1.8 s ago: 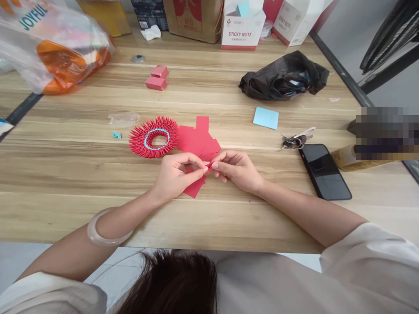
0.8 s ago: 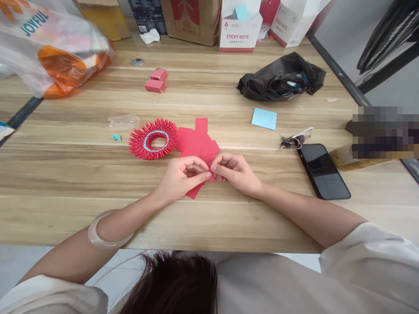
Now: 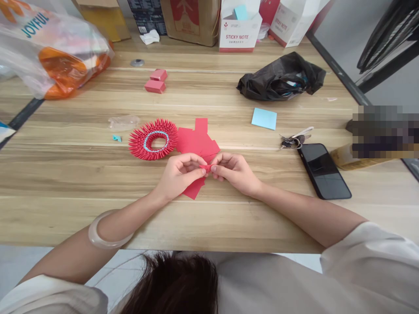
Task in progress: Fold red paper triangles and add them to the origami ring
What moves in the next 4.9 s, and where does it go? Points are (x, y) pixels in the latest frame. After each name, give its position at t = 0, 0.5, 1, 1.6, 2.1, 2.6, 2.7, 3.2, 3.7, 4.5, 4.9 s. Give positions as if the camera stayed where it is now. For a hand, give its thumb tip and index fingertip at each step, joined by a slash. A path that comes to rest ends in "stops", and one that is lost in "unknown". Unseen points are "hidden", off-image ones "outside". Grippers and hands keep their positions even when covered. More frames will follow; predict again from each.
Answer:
right hand: (210, 169)/(213, 170) (211, 169)/(214, 171) (208, 179)/(214, 177) (209, 176)/(216, 169) (210, 170)/(214, 168) (211, 171)/(214, 172) (210, 174)/(212, 170) (213, 172)/(213, 171) stops

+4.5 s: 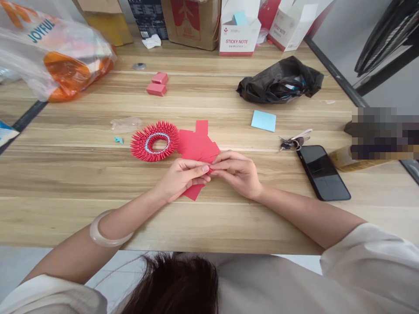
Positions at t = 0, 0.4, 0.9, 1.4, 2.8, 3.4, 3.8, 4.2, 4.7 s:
red origami ring with blue band: (155, 142) (155, 142) (155, 142) (155, 142) (155, 142) (158, 142) (159, 144) (162, 146) (173, 186)
small folded red paper triangle: (211, 169) (211, 170) (211, 173) (214, 173) (211, 168) (211, 160) stops
left hand: (210, 169)/(212, 170) (209, 171)/(209, 172) (211, 176)/(209, 175) (214, 179)/(214, 176) (207, 173)/(209, 174) (158, 139)/(147, 120) (157, 135)/(152, 128) (164, 136)/(159, 126) (184, 172)/(191, 165)
right hand: (214, 173)/(209, 172) (215, 173)/(209, 173) (214, 175)/(216, 178) (216, 174)/(221, 181) (212, 173)/(210, 170) (215, 164)/(214, 160) (216, 163)/(216, 159) stops

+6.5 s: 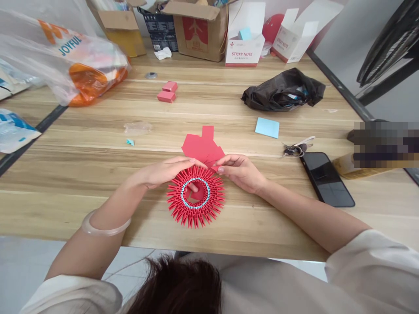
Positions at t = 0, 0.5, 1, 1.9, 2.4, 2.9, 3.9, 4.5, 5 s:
red origami ring with blue band: (196, 196) (199, 200) (199, 202) (197, 206) (196, 207) (197, 206) (195, 210) stops
small folded red paper triangle: (215, 167) (215, 168) (215, 171) (212, 176) (212, 177) (212, 176) (209, 178) (206, 179) (205, 180)
left hand: (200, 164)/(211, 168) (205, 171)/(207, 183) (208, 171)/(208, 184) (209, 175)/(205, 189) (209, 175)/(206, 185) (207, 175)/(206, 186) (206, 188)/(205, 194) (203, 189)/(202, 195) (203, 190)/(204, 195)
right hand: (219, 172)/(219, 165) (219, 170)/(219, 166) (218, 172)/(219, 168) (215, 178)/(214, 173) (214, 181)/(212, 174) (214, 179)/(214, 176) (211, 180)/(216, 178) stops

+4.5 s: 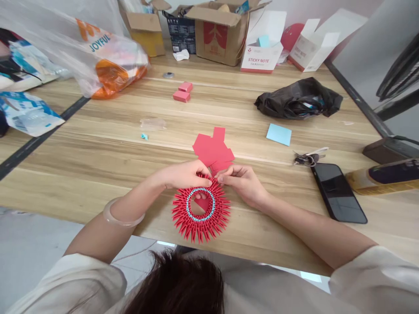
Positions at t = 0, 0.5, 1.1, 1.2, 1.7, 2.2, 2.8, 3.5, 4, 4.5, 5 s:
left hand: (212, 188)/(210, 194) (212, 189)/(212, 194) (214, 187)/(214, 190) (213, 187)/(214, 189) (214, 188)/(215, 191) (216, 189)/(215, 192) (214, 191)/(216, 193) (212, 196)/(211, 193) (213, 192)/(214, 189) (215, 193)/(218, 183) (215, 188)/(221, 180)

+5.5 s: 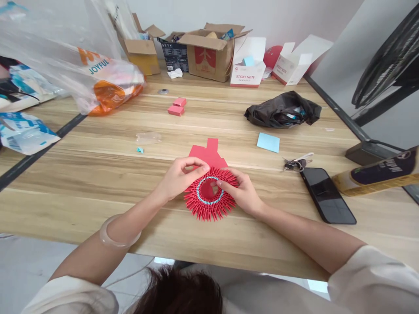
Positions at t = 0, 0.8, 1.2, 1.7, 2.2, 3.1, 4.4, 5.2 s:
red origami ring with blue band: (210, 193) (211, 191) (210, 191) (211, 192) (211, 193) (196, 156) stops
red paper strip: hidden hidden hidden hidden hidden (207, 209) (216, 177) (216, 182)
left hand: (210, 169)/(209, 170) (210, 173)/(208, 175) (212, 172)/(207, 175) (211, 169)/(209, 174) (209, 168)/(211, 174) (213, 187)/(220, 189) (205, 175)/(210, 181) (211, 177)/(217, 174)
right hand: (217, 183)/(216, 175) (219, 181)/(215, 176) (221, 179)/(214, 175) (223, 176)/(215, 175) (223, 176)/(214, 176) (209, 212)/(201, 211) (229, 179)/(219, 178) (218, 187)/(218, 184)

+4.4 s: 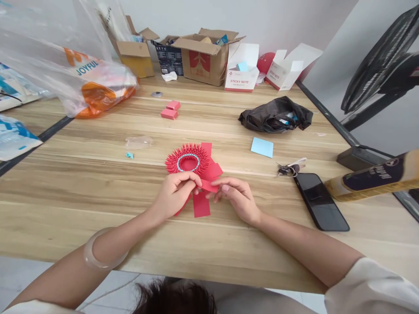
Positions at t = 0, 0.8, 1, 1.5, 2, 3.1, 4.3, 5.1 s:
red paper strip: (208, 186) (208, 191) (210, 181) (208, 195) stops
left hand: (196, 183)/(201, 190) (203, 185)/(209, 183) (206, 181)/(207, 182) (210, 192)/(211, 198) (209, 192)/(209, 188) stops
right hand: (221, 188)/(211, 186) (210, 196)/(210, 192) (214, 189)/(216, 185) (214, 191)/(211, 189) (214, 189)/(214, 191) (214, 189)/(213, 191) (215, 186)/(212, 190) (217, 184)/(213, 191)

